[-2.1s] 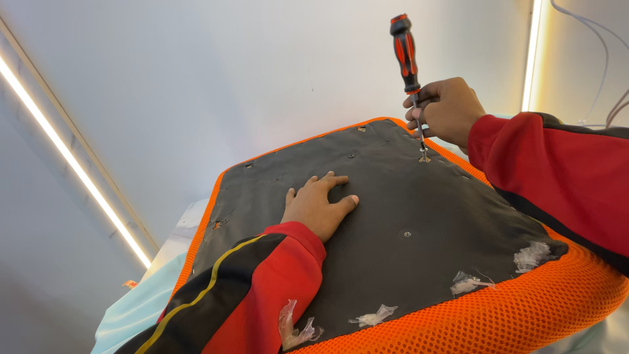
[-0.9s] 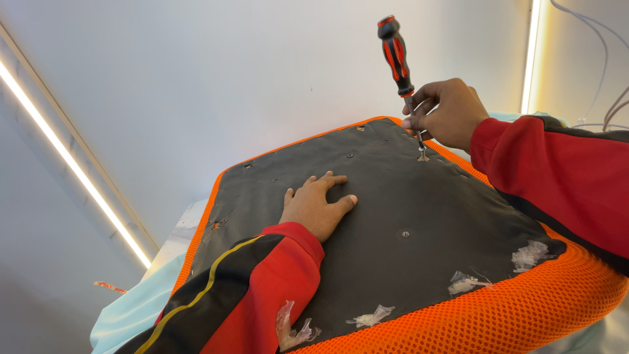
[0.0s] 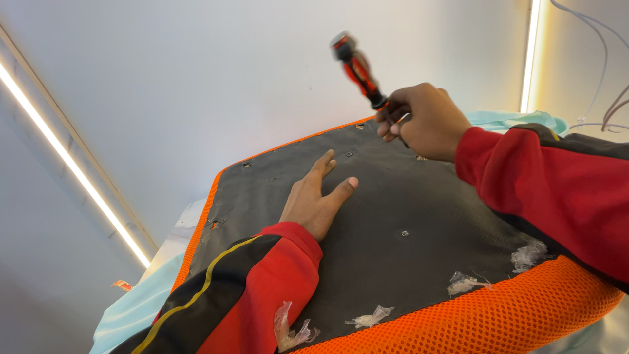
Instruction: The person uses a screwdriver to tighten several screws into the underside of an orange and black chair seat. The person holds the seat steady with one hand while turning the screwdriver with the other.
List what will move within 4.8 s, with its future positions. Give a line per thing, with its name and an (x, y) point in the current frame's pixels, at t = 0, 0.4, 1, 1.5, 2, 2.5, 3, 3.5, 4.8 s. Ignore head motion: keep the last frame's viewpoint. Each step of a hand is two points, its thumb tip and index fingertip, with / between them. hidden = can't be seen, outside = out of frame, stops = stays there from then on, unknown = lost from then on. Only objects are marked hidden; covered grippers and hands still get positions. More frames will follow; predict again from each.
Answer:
red and black screwdriver: (374, 94) (277, 153) (318, 178) (318, 177) (318, 177) (318, 177) (325, 180) (326, 181) (204, 189)
orange and black chair seat: (392, 241) (392, 241) (392, 241) (392, 241) (392, 241) (392, 241) (392, 241) (392, 241) (360, 229)
silver screw: (421, 149) (421, 147) (420, 148) (419, 148) (418, 145) (420, 145) (418, 147) (417, 139) (443, 144)
left hand: (355, 179)/(329, 151) (297, 143)/(303, 139) (319, 185)/(317, 175) (320, 186)/(315, 178) (316, 186)/(315, 174) (318, 189)/(301, 154) (315, 195)/(324, 172) (318, 191)/(322, 178) (211, 199)/(207, 207)
right hand: (402, 126)/(383, 121) (339, 171)/(341, 168) (416, 150)/(413, 149) (416, 154)/(423, 148) (412, 160)/(419, 141) (424, 150)/(414, 143) (413, 162)/(419, 142) (420, 143)/(410, 133) (432, 152)/(445, 153)

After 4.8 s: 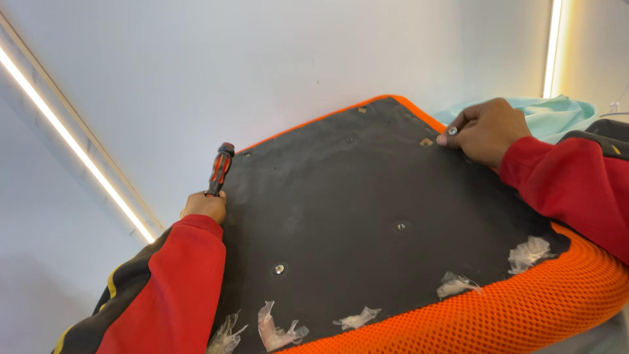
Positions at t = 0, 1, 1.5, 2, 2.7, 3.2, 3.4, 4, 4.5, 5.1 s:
red and black screwdriver: (215, 186) (218, 124) (320, 166) (322, 162) (313, 158) (309, 155) (312, 154) (315, 153) (308, 156) (334, 139)
orange and black chair seat: (369, 221) (350, 216) stops
silver screw: (452, 132) (378, 127) (377, 190) (378, 201) (377, 204) (381, 206) (386, 203) (378, 206) stops
left hand: (222, 195)/(219, 203) (228, 125)/(243, 128) (313, 145)/(330, 151) (329, 160)/(328, 151) (321, 157)/(316, 147) (320, 157)/(313, 147) (324, 153)/(324, 146) (329, 156)/(326, 153) (320, 155)/(325, 156) (351, 151)/(348, 137)
right hand: (441, 141)/(455, 141) (365, 138)/(374, 140) (369, 203)/(369, 188) (374, 206)/(374, 200) (366, 218)/(393, 208) (373, 218)/(375, 196) (373, 222)/(384, 199) (366, 219)/(363, 202) (363, 222)/(369, 190) (347, 183)/(346, 175)

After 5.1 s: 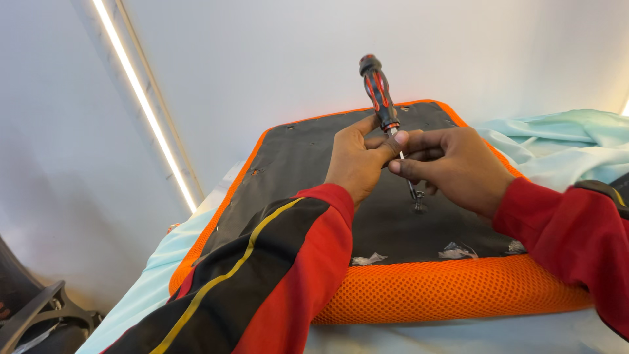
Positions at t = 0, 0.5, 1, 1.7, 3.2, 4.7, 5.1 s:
red and black screwdriver: (388, 118) (434, 100) (425, 105) (411, 109) (424, 103) (423, 108) (430, 108)
left hand: (404, 134)/(402, 120) (411, 198)/(421, 155) (426, 209)/(423, 156) (422, 209)/(412, 144) (427, 204)/(428, 163) (418, 209)/(413, 160) (423, 211)/(420, 179)
right hand: (394, 165)/(392, 158) (423, 149)/(414, 140) (414, 159)/(413, 153) (412, 156)/(412, 148) (419, 149)/(409, 141) (418, 152)/(409, 146) (415, 160)/(419, 154)

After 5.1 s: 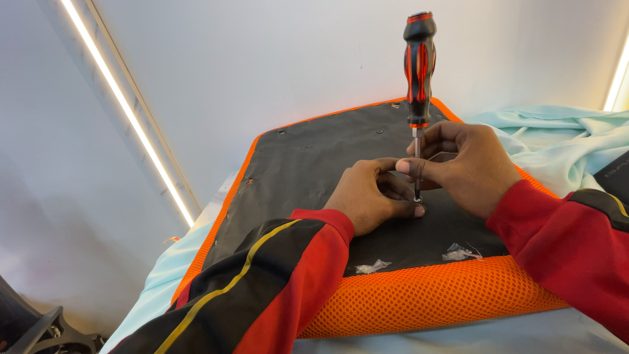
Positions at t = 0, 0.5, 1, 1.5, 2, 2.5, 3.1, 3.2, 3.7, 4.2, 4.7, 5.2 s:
red and black screwdriver: (419, 110) (419, 107) (405, 112) (411, 112) (419, 109) (421, 109) (431, 110) (441, 110) (438, 108) (425, 106) (415, 110) (412, 112)
left hand: (417, 214)/(413, 181) (422, 210)/(413, 172) (418, 211)/(416, 169) (426, 205)/(417, 178) (409, 200)/(414, 164) (422, 199)/(412, 169) (419, 206)/(414, 169) (417, 204)/(415, 171) (423, 203)/(413, 177) (418, 204)/(416, 172) (422, 205)/(414, 173) (415, 211)/(410, 177)
right hand: (407, 162)/(411, 156) (415, 159)/(410, 151) (409, 162)/(407, 149) (407, 160)/(404, 153) (411, 160)/(412, 149) (412, 157)/(414, 152) (411, 153)/(417, 151) (414, 150)/(417, 152) (413, 146)/(414, 155) (422, 147)/(406, 144) (406, 156)/(408, 142) (406, 156)/(398, 147)

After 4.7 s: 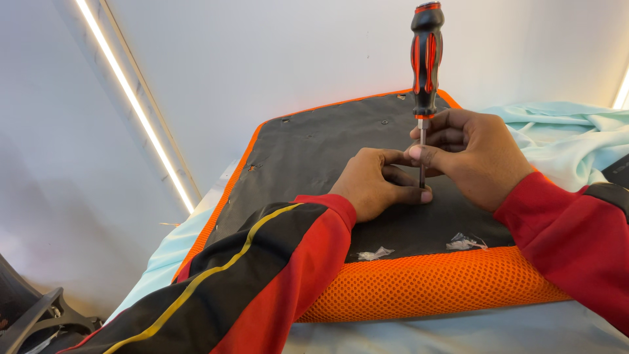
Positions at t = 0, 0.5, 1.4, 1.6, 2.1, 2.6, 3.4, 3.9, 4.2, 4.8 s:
red and black screwdriver: (425, 102) (421, 104) (427, 101) (427, 102) (445, 104) (436, 104) (433, 102) (436, 103) (442, 102) (441, 99)
silver screw: hidden (422, 195) (424, 194) (424, 194) (425, 196) (424, 196) (425, 194) (426, 194) (428, 194) (434, 191)
left hand: (427, 198)/(420, 166) (420, 205)/(416, 170) (412, 197)/(414, 161) (414, 197)/(416, 160) (415, 199)/(415, 164) (415, 201)/(422, 153) (430, 194)/(422, 175) (374, 149)/(392, 134) (292, 94)/(337, 94) (283, 125)/(314, 147)
right hand: (414, 149)/(416, 134) (414, 148)/(405, 140) (419, 149)/(413, 138) (417, 153)/(417, 144) (424, 138)/(415, 135) (425, 149)/(418, 139) (422, 152)/(417, 142) (421, 150)/(415, 138) (424, 146)/(423, 141) (432, 150)/(427, 144)

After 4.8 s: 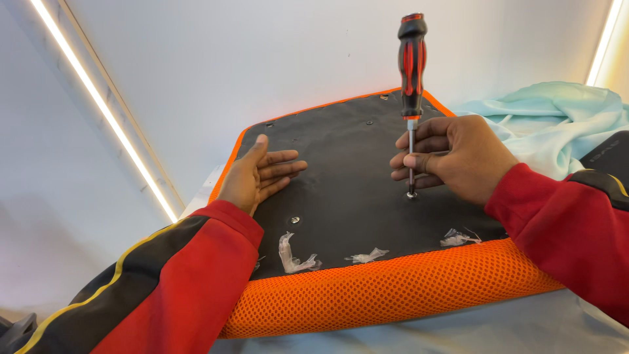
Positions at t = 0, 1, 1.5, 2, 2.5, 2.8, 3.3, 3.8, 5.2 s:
red and black screwdriver: (412, 103) (417, 107) (410, 108) (410, 109) (358, 88) (301, 133) (298, 136) (273, 143) (279, 140)
left hand: (259, 137)/(293, 156) (309, 189)/(317, 181) (343, 213)/(343, 178) (290, 223)/(325, 190) (289, 222)/(295, 211) (287, 223)/(291, 211) (287, 222)/(291, 209) (284, 222)/(289, 199) (287, 226)/(290, 180)
right hand: (406, 154)/(402, 147) (401, 157)/(410, 156) (400, 165)/(411, 161) (398, 153)/(401, 158) (334, 139)/(335, 142) (292, 180)/(294, 177) (287, 183)/(292, 179) (279, 193)/(290, 189) (276, 183)/(278, 180)

